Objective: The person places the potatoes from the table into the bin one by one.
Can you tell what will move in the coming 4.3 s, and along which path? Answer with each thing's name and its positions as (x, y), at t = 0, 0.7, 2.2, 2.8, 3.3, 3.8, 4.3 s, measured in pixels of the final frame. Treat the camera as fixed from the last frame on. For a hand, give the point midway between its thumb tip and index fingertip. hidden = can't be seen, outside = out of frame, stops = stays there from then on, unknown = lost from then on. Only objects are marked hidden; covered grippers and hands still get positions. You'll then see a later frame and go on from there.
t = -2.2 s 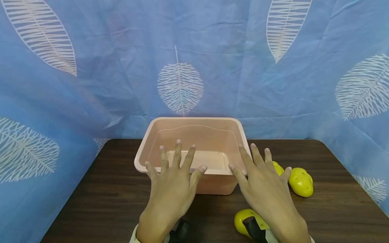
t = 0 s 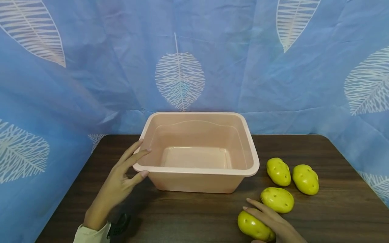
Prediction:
yellow potato: (256, 225) (255, 224) (259, 210) (250, 185) (228, 156) (199, 127) (182, 116)
right hand: (251, 224) (252, 223) (253, 212) (246, 188) (225, 159) (199, 129) (182, 116)

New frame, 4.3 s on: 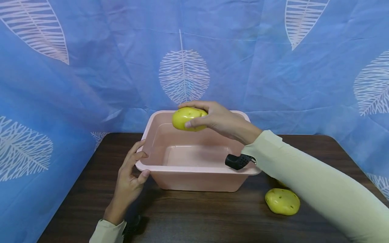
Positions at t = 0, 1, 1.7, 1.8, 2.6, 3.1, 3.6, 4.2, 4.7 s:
yellow potato: (190, 119) (170, 128) (168, 163) stops
right hand: (186, 116) (170, 129) (172, 126) (172, 127) (185, 121) (210, 126) (248, 139) (298, 168) (305, 189)

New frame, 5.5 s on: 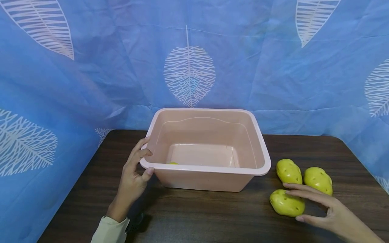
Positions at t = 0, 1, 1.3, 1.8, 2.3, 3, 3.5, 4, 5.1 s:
yellow potato: (288, 203) (287, 202) (284, 200) (282, 200) (283, 198) (285, 204) (282, 193) (249, 149) (193, 115)
right hand: (296, 203) (287, 205) (282, 202) (278, 200) (280, 197) (284, 202) (281, 188) (245, 145) (189, 112)

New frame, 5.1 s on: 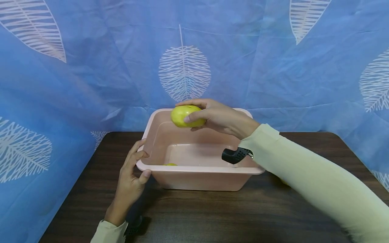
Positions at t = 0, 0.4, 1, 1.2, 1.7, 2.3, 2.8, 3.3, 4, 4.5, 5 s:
yellow potato: (188, 116) (179, 116) (174, 122) (172, 123) (174, 130) (175, 133) (191, 149) stops
right hand: (185, 112) (176, 113) (171, 120) (170, 123) (170, 130) (170, 132) (171, 131) (173, 126) (187, 114) (214, 116) (242, 122)

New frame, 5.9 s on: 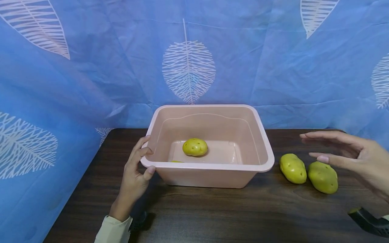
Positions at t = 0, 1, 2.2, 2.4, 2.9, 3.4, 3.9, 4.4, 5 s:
yellow potato: (323, 178) (323, 178) (326, 174) (327, 171) (318, 162) (307, 148) (285, 135) (259, 123) (237, 113)
right hand: (315, 145) (325, 166) (329, 164) (328, 163) (320, 155) (308, 141) (287, 127) (259, 116) (236, 105)

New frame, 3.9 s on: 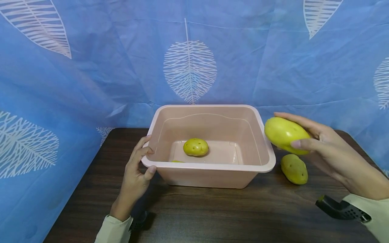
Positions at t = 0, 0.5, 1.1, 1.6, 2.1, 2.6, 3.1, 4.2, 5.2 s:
yellow potato: (288, 136) (262, 123) (239, 113) (221, 112) (217, 119) (220, 122) (200, 159) stops
right hand: (289, 128) (260, 116) (237, 106) (220, 105) (215, 114) (218, 118) (220, 120) (232, 116) (280, 118)

